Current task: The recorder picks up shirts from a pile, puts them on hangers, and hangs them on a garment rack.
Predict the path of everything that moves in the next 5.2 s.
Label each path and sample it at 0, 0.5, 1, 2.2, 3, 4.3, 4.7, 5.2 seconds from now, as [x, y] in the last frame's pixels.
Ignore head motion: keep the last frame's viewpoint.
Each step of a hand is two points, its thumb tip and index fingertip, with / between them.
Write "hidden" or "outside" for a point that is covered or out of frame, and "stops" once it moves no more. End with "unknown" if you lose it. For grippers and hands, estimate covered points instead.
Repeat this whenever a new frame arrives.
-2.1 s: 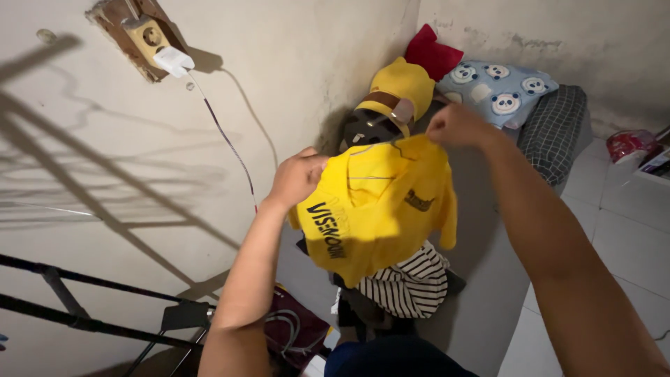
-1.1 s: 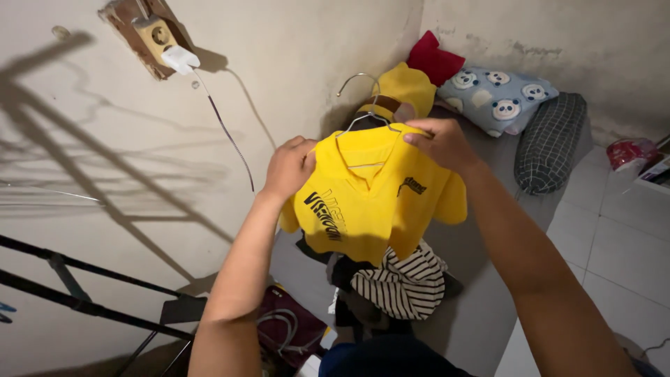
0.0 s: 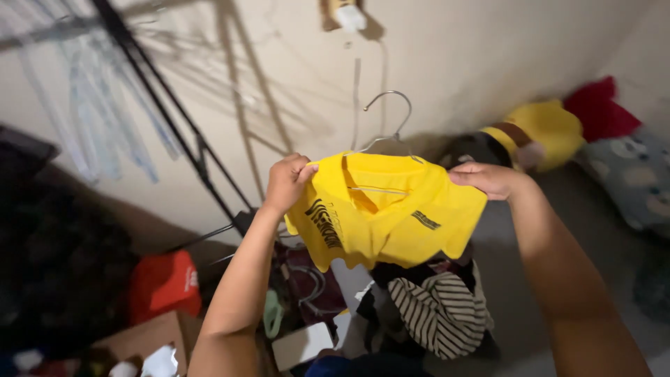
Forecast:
yellow T-shirt: [379, 215] [313, 256] [190, 298] outside outside outside stops
silver wire hanger: [389, 149] [285, 206] [144, 250] outside outside outside stops
thin silver wire hanger: hidden hidden hidden hidden hidden hidden [186, 81] [134, 60]
left hand: [315, 167]/[305, 173] [217, 229]/[211, 227] [96, 272]/[89, 250] outside outside outside [113, 27]/[146, 37] [120, 29]/[148, 35]
right hand: [453, 176]/[441, 183] [366, 212]/[359, 216] [219, 273]/[199, 254] outside outside [90, 4]/[104, 5] [183, 71]/[186, 61] [164, 79]/[163, 79]

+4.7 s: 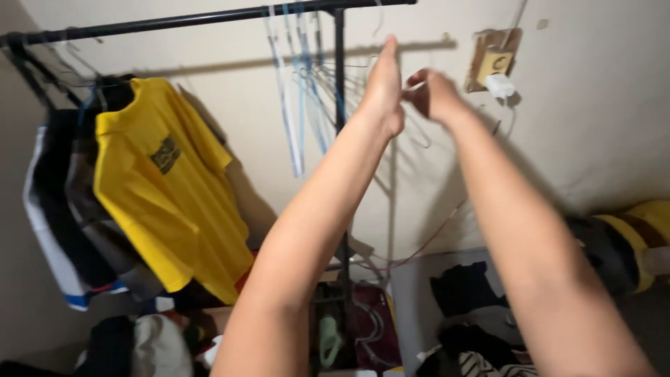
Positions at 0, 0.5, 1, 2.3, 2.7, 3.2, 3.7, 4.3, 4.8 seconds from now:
thin silver wire hanger: [403, 105] [381, 75] [521, 118] [620, 235] [626, 300] outside outside outside [625, 366]
gray sweater with dark stripes: hidden hidden [541, 355] [541, 355] [541, 355] [541, 355] [550, 366] outside outside
left hand: [387, 38]/[392, 54] [379, 42]/[386, 52] [437, 150]/[435, 74] [587, 254]/[601, 214] [594, 303]/[632, 269] [546, 337]/[557, 317] outside/[548, 376] outside [583, 371]/outside
right hand: [406, 94]/[410, 85] [402, 99]/[397, 99] [534, 119]/[525, 125] [653, 274]/outside outside/[668, 293] outside outside outside outside

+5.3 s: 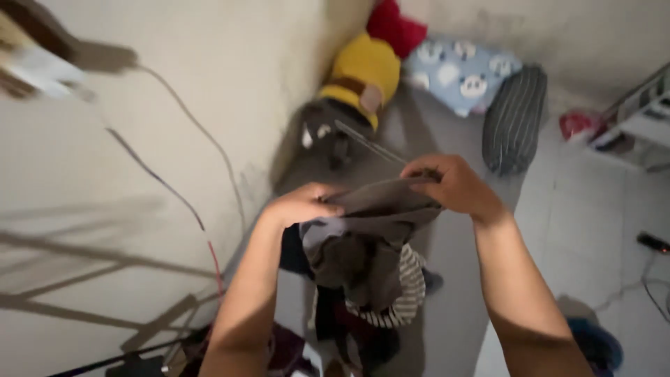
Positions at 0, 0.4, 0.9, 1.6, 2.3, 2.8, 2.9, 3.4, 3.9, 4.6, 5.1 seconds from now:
thin silver wire hanger: [387, 155] [378, 156] [409, 145] [452, 131] [359, 149] [336, 154] [336, 165] [340, 165] [340, 165] [344, 170] [301, 156]
gray sweater with dark stripes: [361, 236] [371, 211] [354, 216] [330, 225] [321, 222] [335, 219] [327, 226] [344, 229] [363, 226] [340, 242] [318, 228]
left hand: [341, 211]/[344, 202] [334, 170]/[334, 157] [299, 148]/[298, 143] [336, 139]/[331, 137] [296, 136]/[296, 133] [270, 152]/[263, 161] [275, 160]/[265, 170] [236, 161]/[249, 150] [272, 184]/[272, 177] [284, 187]/[273, 184] [218, 184]/[216, 184]
right hand: [413, 186]/[405, 175] [411, 164]/[408, 168] [398, 156]/[406, 139] [449, 106]/[441, 105] [365, 160]/[371, 160] [359, 150]/[364, 148] [343, 159]/[347, 158] [337, 152]/[350, 145] [348, 148]/[357, 138] [348, 153]/[356, 152] [380, 160]/[379, 150]

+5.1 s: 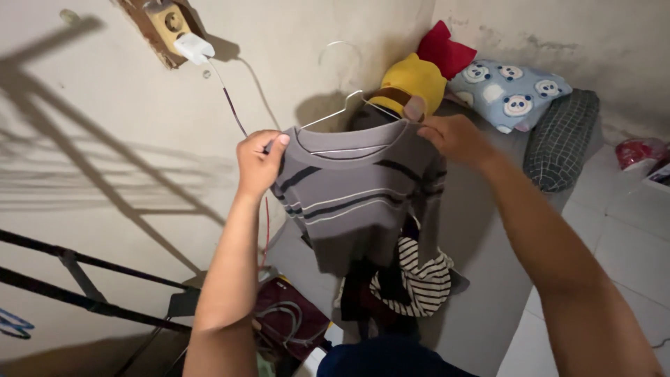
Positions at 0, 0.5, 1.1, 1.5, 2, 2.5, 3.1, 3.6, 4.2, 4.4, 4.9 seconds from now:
thin silver wire hanger: [354, 124] [325, 144] [263, 205] [240, 276] outside outside hidden hidden hidden hidden hidden
gray sweater with dark stripes: [356, 194] [337, 222] [300, 272] [282, 323] outside outside hidden hidden hidden hidden hidden
left hand: [288, 138]/[285, 139] [257, 171]/[253, 175] [184, 252]/[182, 256] [166, 333]/[167, 320] outside outside unknown
right hand: [419, 134]/[418, 126] [393, 142]/[393, 139] [334, 184]/[307, 189] [308, 224]/[287, 229] [224, 339]/[206, 347] outside unknown

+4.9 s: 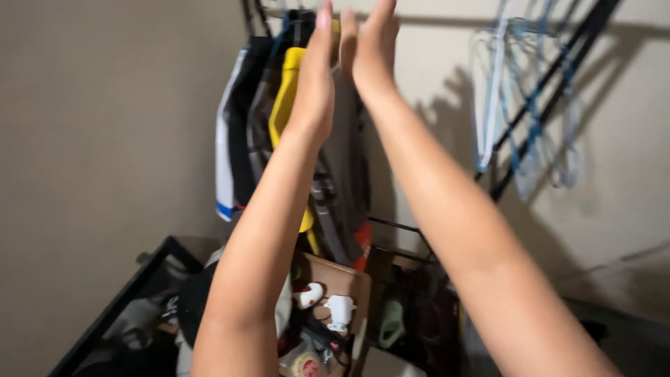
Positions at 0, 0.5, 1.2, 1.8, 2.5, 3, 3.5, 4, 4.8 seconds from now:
thin silver wire hanger: [306, 49] [290, 59] [290, 59] hidden hidden hidden hidden hidden hidden
blue wire hanger: hidden hidden [471, 79] [621, 83] outside outside outside outside outside
left hand: [322, 26]/[331, 7] outside/[476, 3] [451, 9]/[470, 28] [522, 79]/outside outside outside outside outside outside
right hand: [347, 9]/outside [520, 15]/[514, 17] [481, 41]/[477, 43] [631, 33]/[641, 47] outside outside outside outside outside

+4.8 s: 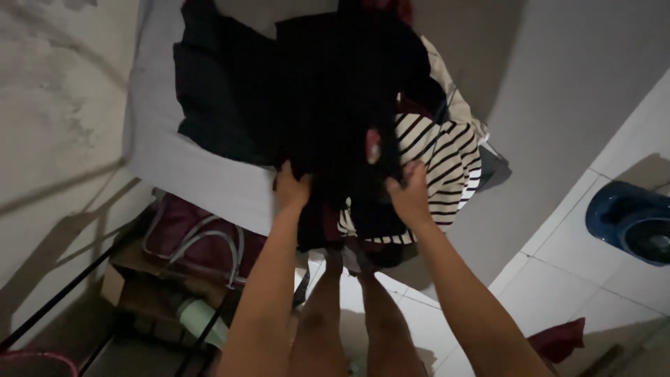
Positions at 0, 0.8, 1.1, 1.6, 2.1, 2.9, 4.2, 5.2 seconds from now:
blue wire hanger: [431, 136] [447, 225] [462, 220] [374, 197] [429, 230] hidden hidden hidden
black shirt with flower patch: [345, 120] [346, 172] [352, 170] [328, 194] [364, 203] [435, 182] hidden [280, 120]
left hand: [305, 172]/[283, 159] [206, 218]/[221, 215] [210, 214]/[221, 201] [377, 194]/[375, 180] [380, 219]/[389, 185] unknown
right hand: [389, 180]/[407, 172] [435, 254]/[449, 252] [441, 245]/[450, 246] [388, 264]/[386, 254] [404, 228]/[419, 212] unknown

